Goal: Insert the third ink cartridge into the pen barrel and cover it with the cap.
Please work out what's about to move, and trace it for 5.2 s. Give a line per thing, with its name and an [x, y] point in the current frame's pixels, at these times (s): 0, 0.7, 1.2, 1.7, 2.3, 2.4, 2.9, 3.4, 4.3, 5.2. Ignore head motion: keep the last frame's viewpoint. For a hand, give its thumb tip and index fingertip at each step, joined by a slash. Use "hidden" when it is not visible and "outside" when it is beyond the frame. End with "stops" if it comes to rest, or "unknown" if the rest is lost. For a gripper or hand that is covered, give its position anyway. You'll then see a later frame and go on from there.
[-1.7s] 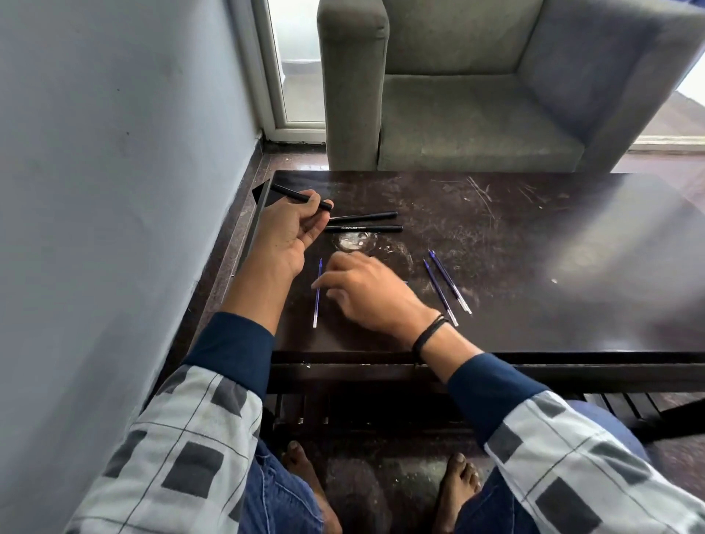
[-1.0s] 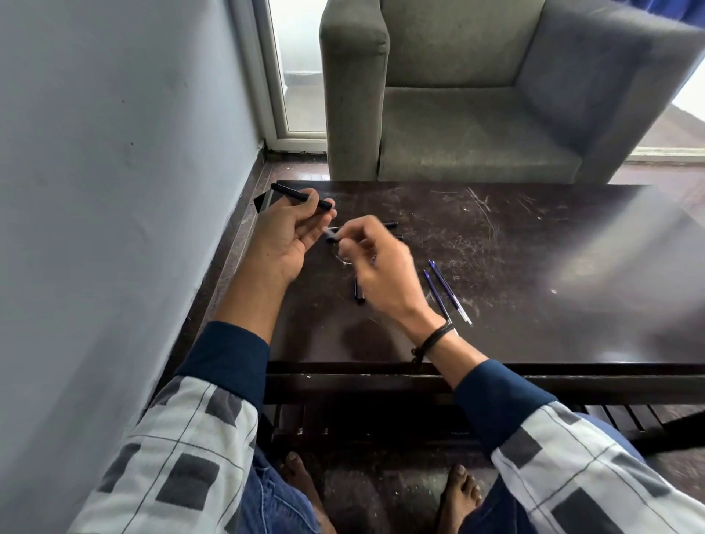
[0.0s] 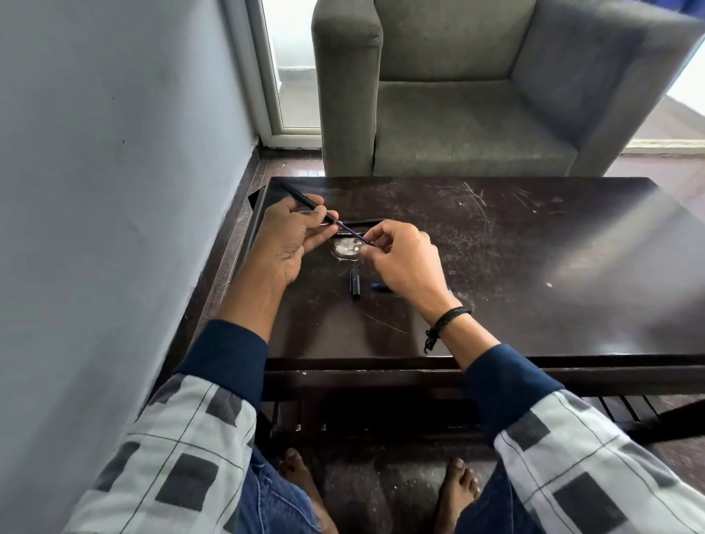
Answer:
black pen barrel: [310, 204] [321, 210] [322, 209] [314, 209] [317, 210] [318, 211] [318, 211] [328, 213] stops
blue pen tip section: [382, 287] [382, 287] [382, 287] [382, 286] [370, 249] [370, 249] [365, 243] [361, 241] stops
left hand: [323, 214]/[323, 205] [334, 221]/[334, 211] [335, 218]/[334, 211] [328, 218]/[327, 212] [331, 220]/[330, 212] [332, 220]/[332, 213] [333, 221]/[333, 213] [343, 226]/[343, 219] stops
right hand: [363, 246]/[365, 243] [369, 247]/[367, 246] [361, 247]/[367, 245] [388, 284]/[380, 280] [372, 254]/[371, 249] [372, 253]/[370, 248] [368, 250]/[367, 244] [367, 240]/[361, 240] [363, 247]/[363, 237] [364, 242]/[363, 239]

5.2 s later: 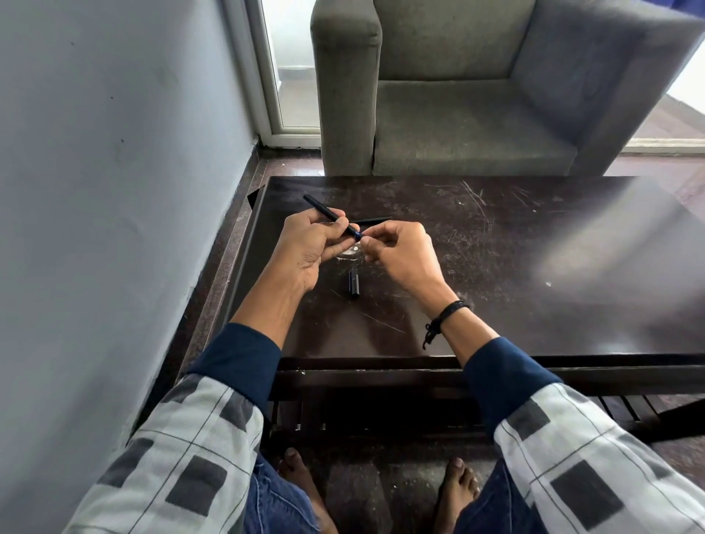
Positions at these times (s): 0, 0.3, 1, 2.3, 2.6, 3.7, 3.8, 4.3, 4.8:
right hand: [363, 241]/[362, 239] [362, 243]/[365, 245] [353, 245]/[363, 241] [356, 243]/[368, 243] [356, 237]/[363, 242] [364, 236]/[365, 248] [364, 231]/[364, 247] [356, 237]/[364, 247] [365, 232]/[366, 253]

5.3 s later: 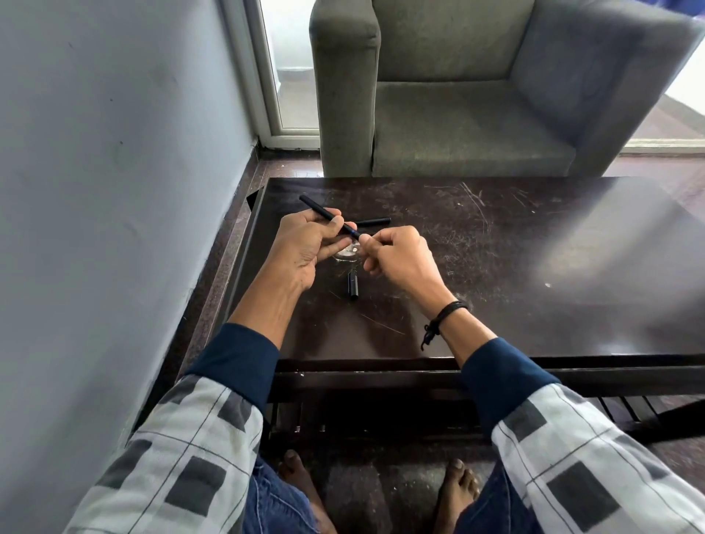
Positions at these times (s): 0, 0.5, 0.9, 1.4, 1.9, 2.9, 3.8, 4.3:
black pen barrel: [328, 216] [327, 213] [327, 213] [329, 213] [331, 215] [302, 209] [311, 213] [333, 222]
blue pen tip section: [359, 237] hidden hidden hidden hidden [340, 233] [348, 240] hidden
black pen cap: [352, 285] [352, 285] [352, 285] [352, 285] [352, 285] [354, 287] [363, 248] [361, 245]
left hand: [339, 226]/[342, 218] [340, 225]/[343, 217] [339, 223]/[341, 216] [339, 225]/[342, 216] [340, 227]/[344, 217] [310, 214]/[311, 205] [319, 218]/[321, 209] [339, 228]/[342, 219]
right hand: [361, 235]/[363, 257] [354, 228]/[361, 254] [357, 229]/[363, 251] [357, 235]/[363, 258] [359, 233]/[362, 261] [358, 284]/[354, 281] [365, 255]/[369, 252] [362, 251]/[365, 247]

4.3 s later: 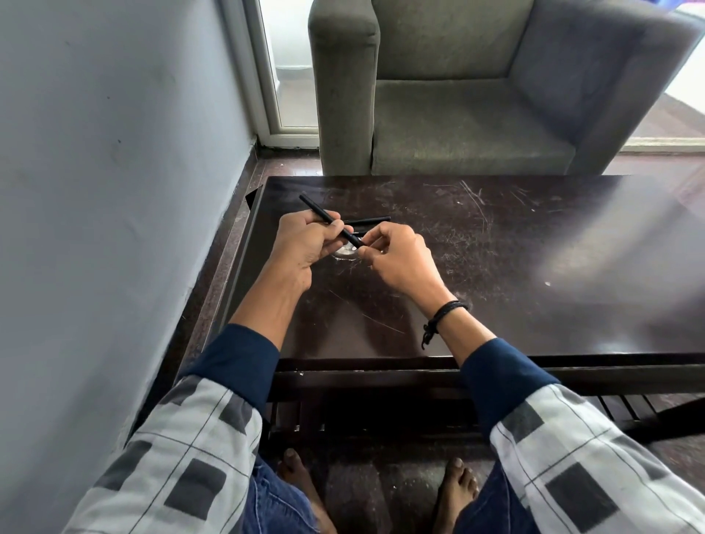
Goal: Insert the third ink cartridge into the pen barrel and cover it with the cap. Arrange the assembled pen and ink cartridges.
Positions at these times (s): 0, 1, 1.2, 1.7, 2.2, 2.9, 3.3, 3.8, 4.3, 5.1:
black pen barrel: [332, 220] [352, 234] [349, 245] [351, 238] [356, 236] [356, 236] [356, 236] [356, 236] [356, 236] [344, 233]
black pen cap: [360, 243] [385, 241] [375, 245] [373, 237] [381, 235] [381, 235] [381, 235] [381, 235] [381, 235] hidden
pair of blue ink cartridges: [411, 300] [411, 300] [411, 300] [411, 300] [411, 300] [430, 302] [428, 298] [344, 301] [307, 300] [315, 296]
pair of black pens: [367, 224] [367, 224] [367, 224] [367, 224] [367, 224] [367, 224] [367, 224] [367, 224] [367, 224] [322, 228]
left hand: [338, 226]/[341, 218] [313, 234]/[322, 228] [316, 238]/[316, 227] [315, 234]/[321, 233] [316, 224]/[316, 220] [324, 252]/[322, 245] [323, 250]/[321, 243] [290, 232]/[289, 226] [278, 225]/[275, 218] [272, 216]/[271, 210]
right hand: [361, 250]/[364, 245] [395, 247]/[391, 236] [388, 247]/[382, 241] [386, 235]/[381, 232] [426, 241]/[427, 232] [433, 297]/[432, 273] [430, 294]/[427, 276] [349, 300]/[350, 282] [311, 295]/[315, 282] [360, 229]/[343, 212]

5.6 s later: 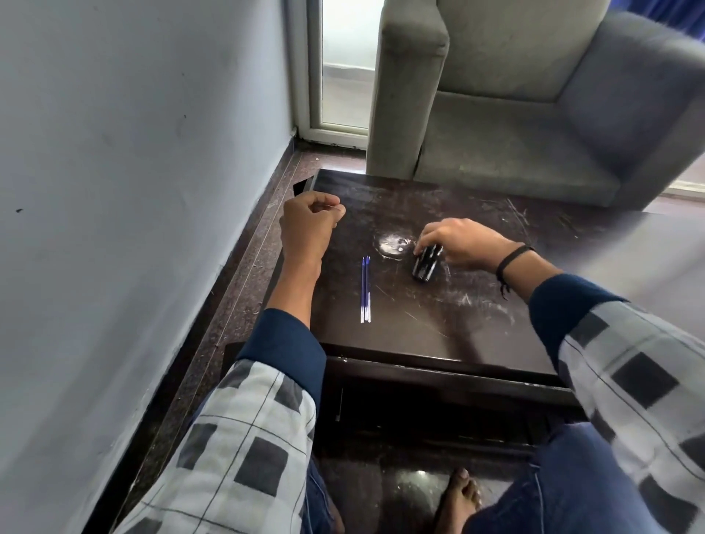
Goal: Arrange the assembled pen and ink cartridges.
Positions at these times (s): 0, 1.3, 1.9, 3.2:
black pen barrel: [425, 262] [470, 303] stops
pair of blue ink cartridges: [366, 290] [368, 307] hidden [359, 293]
pair of black pens: [431, 262] [474, 302] stops
left hand: [339, 207]/[340, 200] [373, 285]/[376, 280] [362, 268]/[355, 266] [363, 281]/[369, 278]
right hand: [450, 251]/[418, 253] [495, 304]/[460, 302] [490, 305]/[458, 302] [486, 312]/[455, 298]

